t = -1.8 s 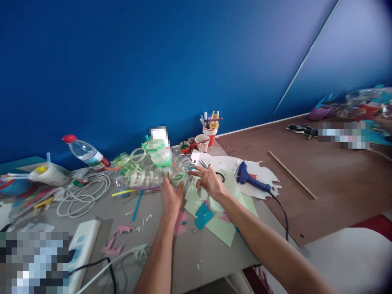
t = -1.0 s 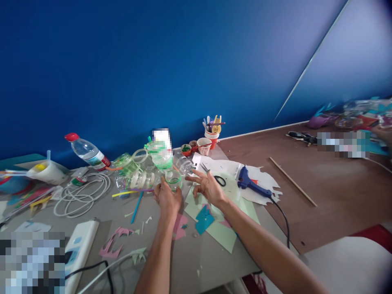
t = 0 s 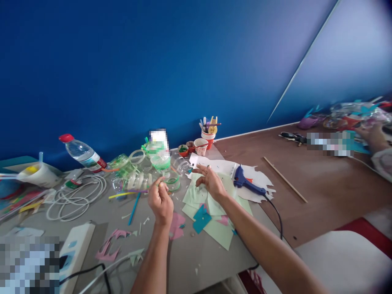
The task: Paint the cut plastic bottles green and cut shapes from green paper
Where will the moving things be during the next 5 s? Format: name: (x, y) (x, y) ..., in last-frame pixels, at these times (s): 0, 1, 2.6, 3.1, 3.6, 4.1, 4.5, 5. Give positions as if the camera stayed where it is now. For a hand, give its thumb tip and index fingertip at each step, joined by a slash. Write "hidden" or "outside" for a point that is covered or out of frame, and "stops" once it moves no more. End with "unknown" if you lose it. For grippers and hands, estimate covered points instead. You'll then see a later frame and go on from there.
black-handled scissors: (215, 178) (215, 178) (213, 173) (217, 174) (211, 182) (211, 186) (211, 187) (210, 184)
clear cut bottle with thin green rim: (173, 182) (173, 182) (180, 178) (184, 179) stops
left hand: (160, 183)/(165, 179) (154, 184)/(152, 180) (186, 184)/(176, 176) (190, 186)/(182, 174) unknown
right hand: (209, 165)/(196, 167) (186, 161)/(189, 156) (217, 178)/(215, 171) (222, 180)/(211, 176) (212, 187)/(204, 181) (206, 192)/(201, 184) stops

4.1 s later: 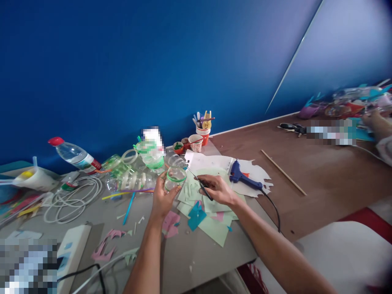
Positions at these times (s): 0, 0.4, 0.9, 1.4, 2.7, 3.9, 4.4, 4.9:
clear cut bottle with thin green rim: (175, 177) (176, 178) (176, 177) (179, 179) (182, 185) (177, 178) (175, 180) (171, 180)
left hand: (179, 185)/(170, 172) (179, 184)/(169, 172) (179, 185)/(172, 173) (181, 187)/(175, 174) (180, 190)/(180, 179) (179, 185)/(175, 177) (179, 184)/(172, 176) (175, 183)/(165, 174)
right hand: (199, 190)/(195, 182) (199, 189)/(195, 181) (201, 189)/(196, 181) (203, 190)/(196, 185) (210, 190)/(199, 185) (202, 189)/(196, 182) stops

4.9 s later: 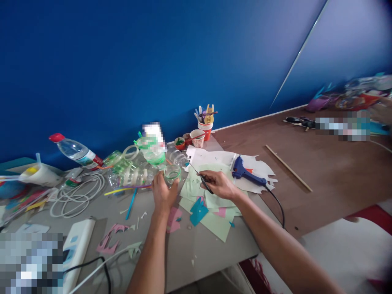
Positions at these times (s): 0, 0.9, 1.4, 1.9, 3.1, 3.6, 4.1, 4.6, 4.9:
black-handled scissors: (202, 177) (201, 176) (200, 175) (200, 175) (195, 185) (196, 180) (194, 185) stops
cut bottle with green straws: (154, 151) (154, 151) (148, 149) (142, 148) (166, 170) (169, 172) stops
right hand: (201, 185)/(197, 179) (201, 184)/(197, 177) (202, 183)/(197, 177) (202, 183)/(196, 176) (198, 193)/(190, 181) (198, 189)/(193, 178) (198, 194)/(189, 182) stops

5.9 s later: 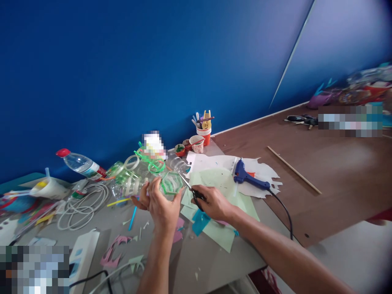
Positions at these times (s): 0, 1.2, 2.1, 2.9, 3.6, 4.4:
black-handled scissors: (193, 192) (200, 181) (201, 182) (201, 181) (203, 189) (202, 192)
cut bottle with green straws: (169, 180) (163, 168) stops
green-rimmed bottle top with white cap: (124, 177) (124, 177) (127, 180) (154, 187) (188, 195) (179, 199)
left hand: (180, 186)/(160, 177) (168, 170)/(155, 162) (153, 176)/(153, 170) unknown
right hand: (195, 199)/(189, 191) (200, 188)/(197, 180) (200, 188)/(197, 181) (199, 187)/(197, 180) (200, 203)/(192, 180) (198, 200)/(193, 188)

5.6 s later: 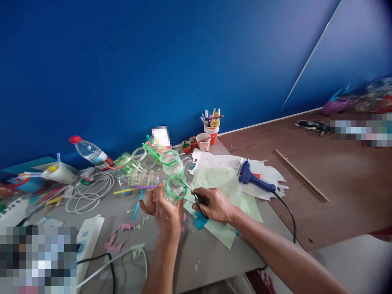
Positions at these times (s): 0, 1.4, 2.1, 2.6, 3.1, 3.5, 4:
black-handled scissors: (195, 196) (196, 197) (195, 197) (196, 196) (199, 194) (200, 191) (203, 191)
green-rimmed bottle top with white cap: (175, 190) (176, 190) (175, 190) (177, 190) (181, 192) stops
left hand: (181, 193)/(161, 185) (181, 192)/(161, 185) (179, 192)/(161, 185) (182, 192)/(164, 184) (185, 194)/(169, 185) (188, 195)/(172, 183) (190, 198)/(176, 182)
right hand: (196, 206)/(191, 197) (196, 206)/(191, 199) (194, 205)/(191, 201) (195, 203)/(192, 198) (197, 202)/(194, 194) (202, 201)/(198, 194) (206, 198)/(200, 191)

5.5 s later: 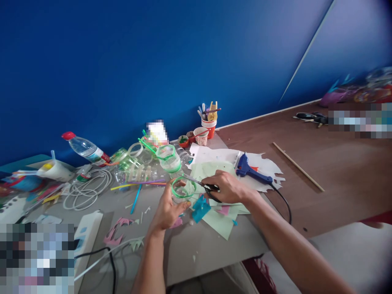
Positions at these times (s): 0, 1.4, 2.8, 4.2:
green-rimmed bottle top with white cap: (184, 191) (186, 193) (174, 182) (182, 184)
left hand: (188, 201)/(181, 181) (190, 205)/(184, 180) (183, 188)/(163, 175) (188, 192)/(169, 174)
right hand: (207, 191)/(201, 188) (206, 192)/(199, 183) (198, 193)/(194, 183) (200, 191)/(195, 183)

